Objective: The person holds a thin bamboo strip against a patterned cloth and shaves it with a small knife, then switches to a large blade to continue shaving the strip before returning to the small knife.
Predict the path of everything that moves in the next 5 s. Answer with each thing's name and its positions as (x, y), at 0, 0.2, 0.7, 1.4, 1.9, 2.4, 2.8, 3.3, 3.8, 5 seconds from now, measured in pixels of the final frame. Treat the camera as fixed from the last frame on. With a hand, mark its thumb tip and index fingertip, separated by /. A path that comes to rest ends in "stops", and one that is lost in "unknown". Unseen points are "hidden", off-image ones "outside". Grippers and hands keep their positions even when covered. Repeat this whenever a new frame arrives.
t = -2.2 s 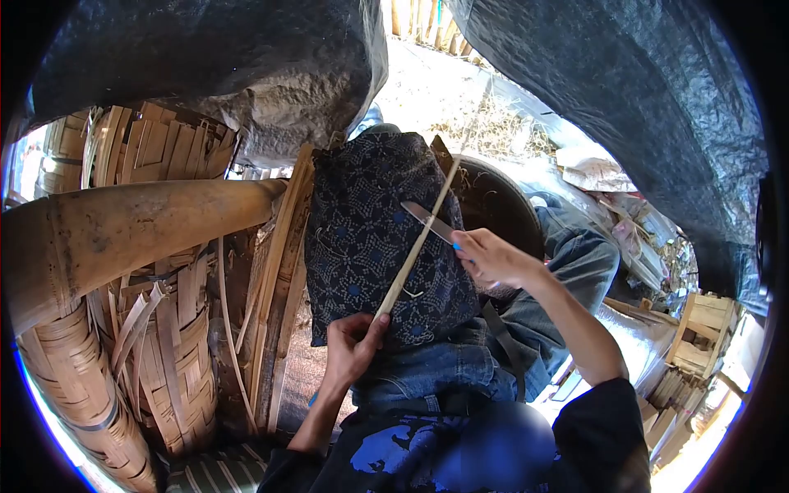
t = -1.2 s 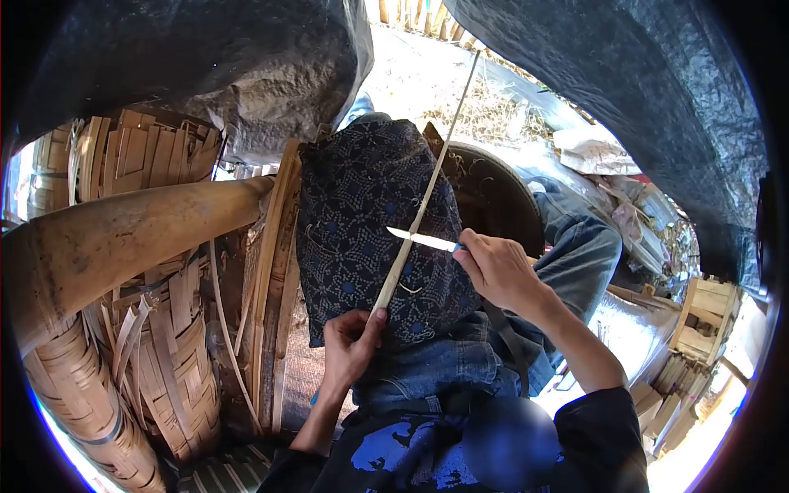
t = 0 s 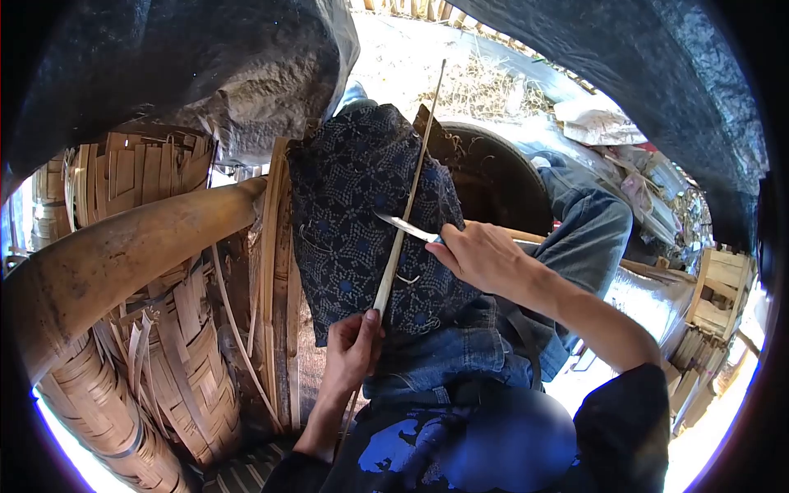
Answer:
thin bamboo strip: (401, 232) (401, 231) (406, 231) (396, 247) (405, 226) (407, 230) (405, 224) (404, 233) stops
small knife with blue handle: (422, 234) (418, 215) (421, 239) (412, 227) (448, 190) (433, 224) (439, 238) (427, 242) (457, 226) (422, 226)
left hand: (373, 311)/(382, 337) (386, 322)/(391, 345) (373, 318)/(384, 347) (363, 323)/(374, 353) (382, 327)/(381, 348) (388, 330)/(379, 347) (387, 326)/(378, 346) (393, 325)/(383, 340) (391, 324)/(379, 348) (389, 321)/(377, 347)
right hand: (430, 247)/(460, 249) (428, 223)/(457, 230) (435, 255)/(458, 259) (424, 232)/(455, 239) (463, 196)/(468, 217) (447, 216)/(465, 236) (453, 242)/(464, 273) (436, 258)/(458, 255) (460, 219)/(470, 228) (439, 235)/(452, 230)

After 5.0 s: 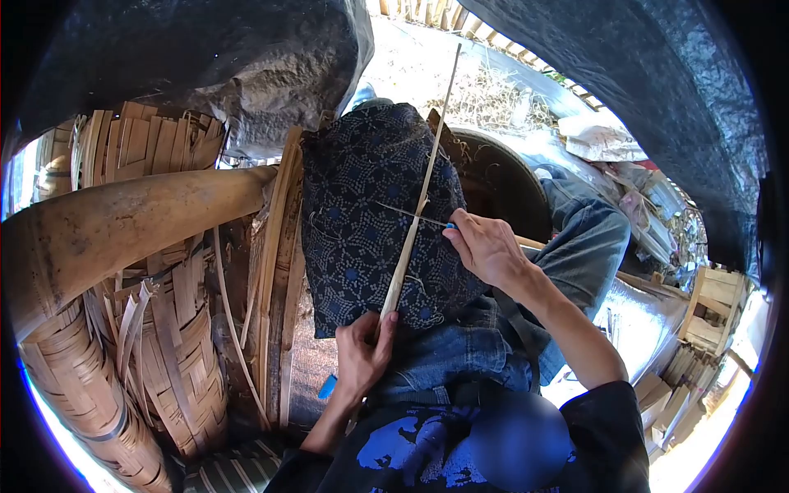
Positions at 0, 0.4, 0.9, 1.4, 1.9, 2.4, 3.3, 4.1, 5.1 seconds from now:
small knife with blue handle: (432, 222) (427, 218) (432, 211) (423, 217) (439, 232) (499, 230) (438, 226) (438, 219) (466, 235)
right hand: (448, 232)/(460, 227) (443, 226)/(453, 224) (444, 222)/(454, 224) (433, 227)/(451, 225) (448, 249)/(466, 246) (499, 247)/(512, 241) (451, 240)/(466, 237) (452, 226)/(471, 224) (479, 247)/(497, 246)

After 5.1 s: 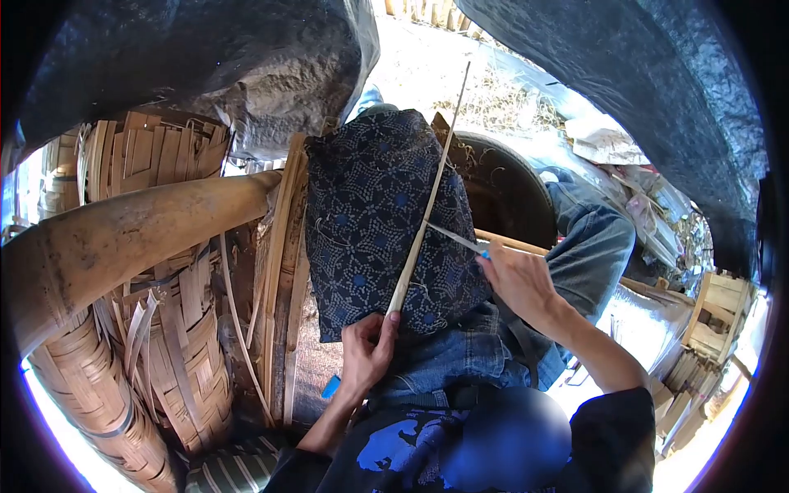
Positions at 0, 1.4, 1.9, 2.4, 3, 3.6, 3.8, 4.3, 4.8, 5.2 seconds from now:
thin bamboo strip: (423, 228) (404, 231) (408, 230) (399, 232) (394, 257) (376, 241) (354, 235) (406, 237) (406, 238) (405, 257)
small knife with blue handle: (467, 243) (426, 215) (434, 238) (418, 230) (440, 234) (466, 238) (453, 241) (424, 250) (421, 244) (436, 173)
left hand: (393, 313)/(391, 337) (390, 313)/(387, 337) (390, 318)/(385, 343) (386, 321)/(385, 344) (368, 368)/(365, 389) (356, 353)/(358, 376) (342, 344)/(346, 368) (384, 325)/(380, 348) (390, 324)/(381, 350) (388, 346)/(384, 369)
right hand: (480, 255)/(498, 254) (447, 229)/(459, 227) (448, 244)/(466, 242) (430, 246)/(454, 242) (486, 127)/(489, 144) (466, 249)/(477, 250) (489, 247)/(496, 250) (441, 263)/(459, 256) (430, 258)/(453, 259) (446, 195)/(462, 207)

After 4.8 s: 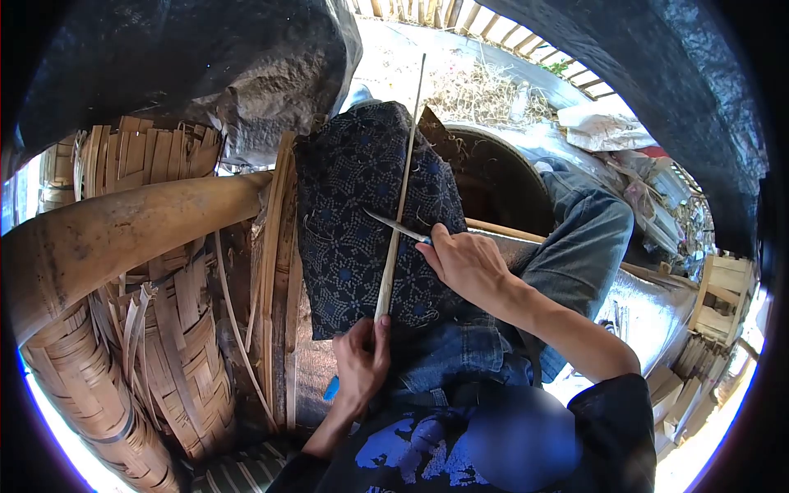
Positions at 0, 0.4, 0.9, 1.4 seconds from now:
thin bamboo strip: (397, 228) (397, 247) (393, 235) (385, 246)
small knife with blue handle: (412, 233) (424, 162) (406, 206) (405, 252)
left hand: (384, 317)/(376, 344) (384, 340)/(381, 364) (368, 304)/(389, 316) (365, 302)/(384, 308)
right hand: (422, 247)/(446, 247) (435, 183)/(453, 195) (418, 224)/(440, 233) (425, 266)/(448, 267)

